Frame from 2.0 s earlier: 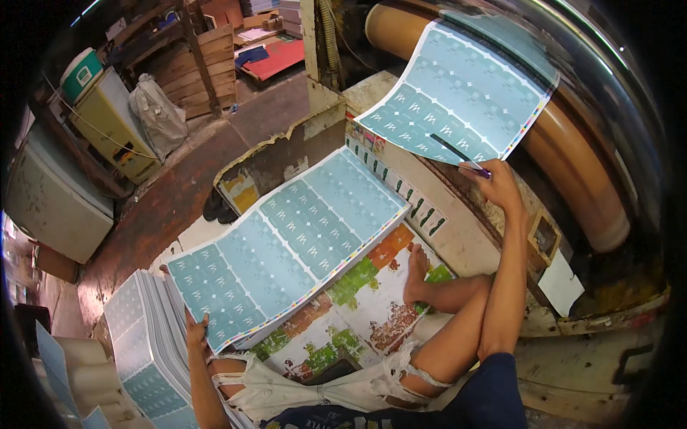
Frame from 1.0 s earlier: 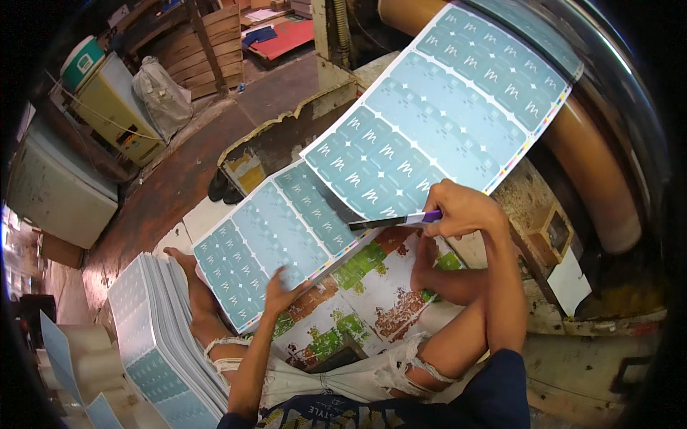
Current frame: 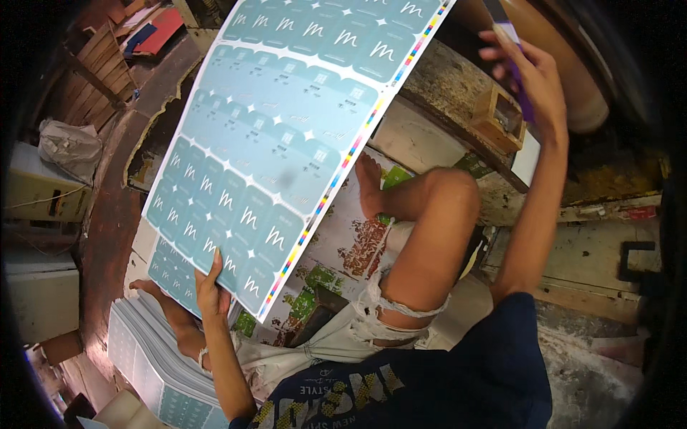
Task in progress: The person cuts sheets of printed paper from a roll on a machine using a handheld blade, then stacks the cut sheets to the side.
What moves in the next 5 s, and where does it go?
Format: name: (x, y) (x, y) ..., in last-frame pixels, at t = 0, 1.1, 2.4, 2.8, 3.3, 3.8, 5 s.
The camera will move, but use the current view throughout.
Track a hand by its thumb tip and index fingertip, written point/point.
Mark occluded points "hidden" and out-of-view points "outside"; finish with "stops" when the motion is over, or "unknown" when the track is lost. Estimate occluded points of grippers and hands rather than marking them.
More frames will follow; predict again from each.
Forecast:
purple-handled blade: (511, 48) (534, 151) (474, 92) (443, 68) (447, 88) (417, 132) (317, 139)
teal printed sheet: (290, 97) (274, 102) (219, 257) (219, 274) (230, 292) (230, 310) (216, 287)
teal printed sheet: hidden hidden (346, 9) (345, 13) (361, 33) (376, 35) (134, 90)
left hand: (219, 255)/(210, 241) (206, 271)/(197, 261) (182, 376)/(173, 367) (188, 372)/(182, 366) (191, 381)/(188, 378) (190, 400)/(190, 398) (171, 389)/(168, 384)
right hand: (499, 36)/(484, 33) (507, 154)/(526, 174) (482, 83)/(471, 82) (447, 57)/(437, 60) (448, 77)/(440, 80) (419, 131)/(413, 137) (343, 154)/(294, 109)

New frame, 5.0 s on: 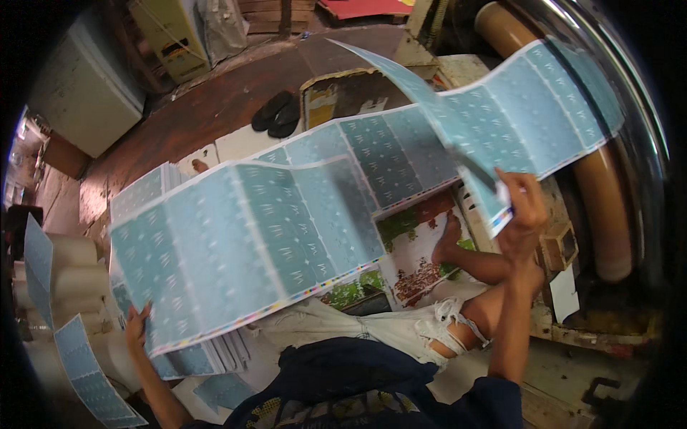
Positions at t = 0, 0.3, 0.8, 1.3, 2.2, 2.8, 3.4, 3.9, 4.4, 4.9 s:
purple-handled blade: (492, 184) (252, 338) (521, 205) (505, 178) (490, 176) (446, 251) (376, 313) (489, 332) (500, 331) (517, 322)
teal printed sheet: (252, 247) (152, 248) hidden hidden hidden hidden hidden hidden hidden hidden
teal printed sheet: (494, 118) (353, 195) (340, 189) (290, 213) (288, 214) (297, 204) (251, 236) hidden hidden hidden
teal printed sheet: hidden hidden (519, 94) (520, 105) (481, 122) (469, 162) (446, 163) (417, 139) (389, 146) (355, 163)
left hand: (145, 310)/(141, 303) (141, 282)/(153, 263) (194, 309)/(183, 290) (164, 310)/(156, 293) (196, 270)/(191, 258) (237, 289)/(200, 254) (326, 190)/(328, 177) (277, 226)/(268, 207) (237, 253)/(228, 237) (216, 275)/(207, 258)
right hand: (493, 198)/(496, 167) (279, 327)/(260, 299) (518, 198)/(510, 196) (524, 185)/(530, 165) (504, 194)/(494, 167) (467, 259)/(456, 234) (405, 306)/(406, 285) (482, 321)/(480, 324) (496, 316)/(486, 327) (511, 310)/(504, 316)

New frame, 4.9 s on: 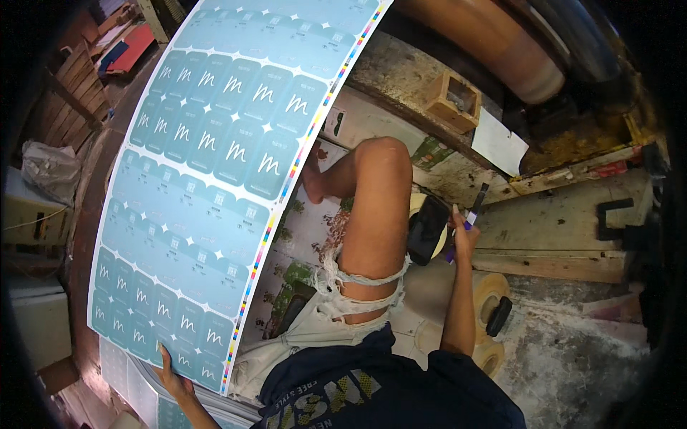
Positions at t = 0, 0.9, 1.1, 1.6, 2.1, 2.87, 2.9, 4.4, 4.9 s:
purple-handled blade: (471, 217) (469, 200) (491, 190) (372, 114) (359, 67) (230, 355) (231, 354) (381, 72) (367, 135)
teal printed sheet: (199, 177) (185, 237) (185, 252) (194, 274) (193, 289) (139, 326) (139, 326) hidden hidden
teal printed sheet: hidden outside (311, 8) outside outside (206, 125) (191, 124) (78, 418) (127, 330)
teal printed sheet: hidden hidden hidden hidden hidden hidden hidden outside (285, 18)
left hand: (162, 350)/(153, 339) (162, 376)/(156, 370) (163, 387)/(158, 382) (178, 398)/(168, 391) (177, 403)/(169, 400) (170, 323)/(188, 298) (175, 320)/(191, 296) (194, 385)/(187, 372) (180, 389)/(178, 394)
right hand: (456, 209)/(454, 216) (451, 193)/(453, 202) (494, 175)/(483, 181) (375, 107)/(368, 104) (379, 76)/(361, 55) (247, 340)/(208, 326) (248, 339)/(211, 324) (384, 66)/(376, 66) (346, 107)/(341, 112)

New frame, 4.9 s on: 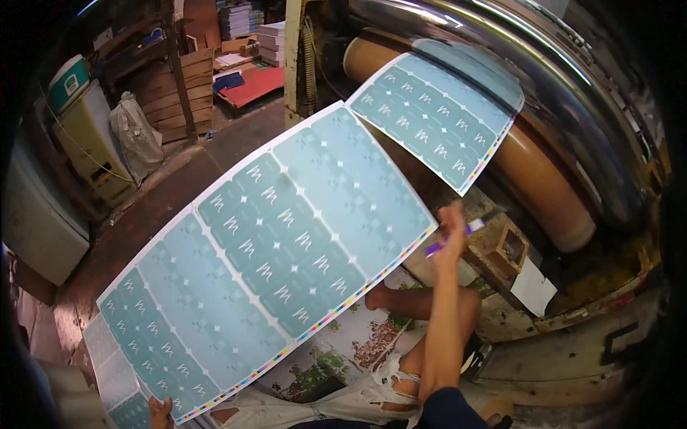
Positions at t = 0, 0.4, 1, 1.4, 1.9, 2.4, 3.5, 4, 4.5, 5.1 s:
purple-handled blade: (468, 228) (481, 167) (484, 169) (451, 198) (461, 238) (518, 327) (511, 337) (531, 334) (516, 256) (455, 185)
teal printed sheet: (252, 273) (178, 286) (215, 290) (316, 284) (316, 284) (316, 284) hidden hidden hidden hidden
teal printed sheet: (432, 120) (421, 122) (412, 130) (399, 150) (381, 156) (377, 169) (310, 226) (295, 241) (272, 273) (237, 308)
teal printed sheet: hidden hidden hidden hidden hidden hidden hidden hidden (419, 127) (386, 144)
left hand: (170, 398)/(164, 401) (171, 380)/(169, 373) (224, 363)/(188, 338) (236, 366)/(186, 335) (285, 201)/(301, 194) (281, 257)/(269, 244) (195, 332)/(189, 321) (185, 353)/(177, 342) (173, 361)/(164, 353) (157, 380)/(151, 373)
right hand: (459, 202)/(452, 207) (455, 163)/(458, 166) (446, 172)/(447, 174) (419, 199)/(416, 202) (453, 249)/(435, 261) (502, 329)/(502, 333) (494, 337)/(493, 346) (521, 329)/(513, 336) (520, 253)/(512, 249) (452, 205)/(458, 191)

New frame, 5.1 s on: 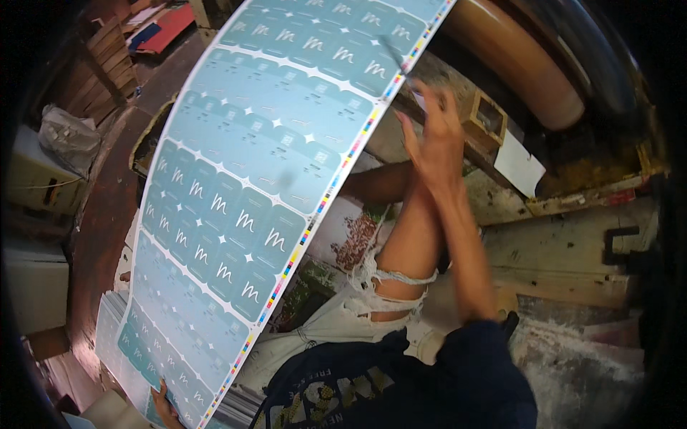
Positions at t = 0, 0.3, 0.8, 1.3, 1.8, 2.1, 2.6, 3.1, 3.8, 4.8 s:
purple-handled blade: (411, 84) (367, 109) (329, 138) (297, 261) (504, 267) (480, 270) (490, 252) (487, 242) (476, 160) (450, 109)
teal printed sheet: (204, 273) (204, 279) (215, 221) (201, 243) (201, 243) (201, 243) hidden hidden hidden hidden
teal printed sheet: (322, 38) (325, 46) (320, 44) (311, 92) (268, 133) (253, 131) (273, 114) (251, 131) (211, 239) (226, 271)
teal printed sheet: hidden hidden hidden hidden hidden hidden hidden hidden (363, 2) (378, 15)
left hand: (165, 380)/(160, 372) (168, 383)/(161, 377) (166, 320)/(160, 315) (177, 265)/(160, 254) (188, 238)/(181, 220) (178, 269)/(168, 252) (174, 288)/(163, 274) (165, 313)/(155, 303) (165, 366)/(158, 356) (176, 392)/(170, 384)
right hand: (410, 113)/(417, 92) (387, 105)/(375, 92) (366, 150)/(347, 136) (327, 261)/(307, 235) (480, 250)/(487, 249) (456, 259)/(467, 256) (481, 238)/(475, 245) (467, 229)/(473, 230) (486, 153)/(478, 142) (436, 121)/(441, 97)

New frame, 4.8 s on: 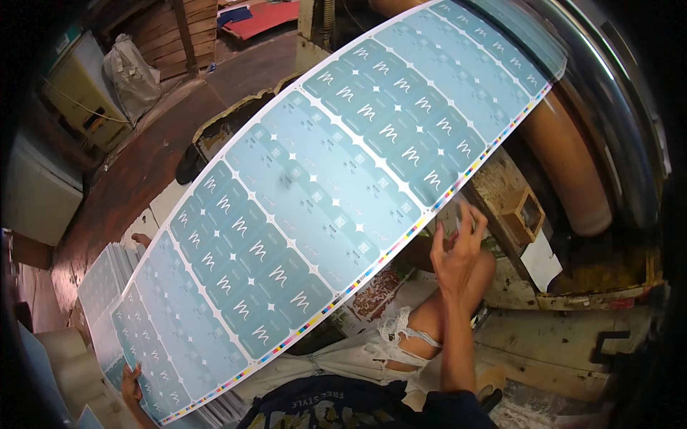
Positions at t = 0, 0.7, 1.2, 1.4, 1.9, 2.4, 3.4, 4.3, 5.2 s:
purple-handled blade: (458, 218) (329, 231) (184, 334) (182, 341) (199, 365) (386, 228) (397, 179) (300, 179) (236, 288)
teal printed sheet: (225, 290) (187, 267) (132, 296) (132, 296) (132, 296) hidden hidden hidden hidden
teal printed sheet: (429, 97) (120, 231) (87, 326) (83, 333) (155, 285) (212, 249) (218, 257) (219, 235) (162, 260)
teal printed sheet: hidden hidden hidden hidden hidden (366, 68) (369, 85) (317, 109) (276, 163)
left hand: (139, 368)/(136, 359) (135, 314)/(133, 308) (163, 324)/(131, 304) (169, 332)/(135, 305) (168, 308)/(176, 295) (152, 327)/(151, 314) (135, 345)/(131, 334) (152, 297)/(147, 288) (225, 247)/(226, 237)
right hand: (443, 225)/(454, 206) (347, 247)/(323, 219) (191, 340)/(175, 322) (187, 347)/(174, 329) (216, 368)/(198, 350) (386, 221)/(384, 212) (409, 196)/(395, 173) (306, 191)/(307, 177) (248, 298)/(253, 286)

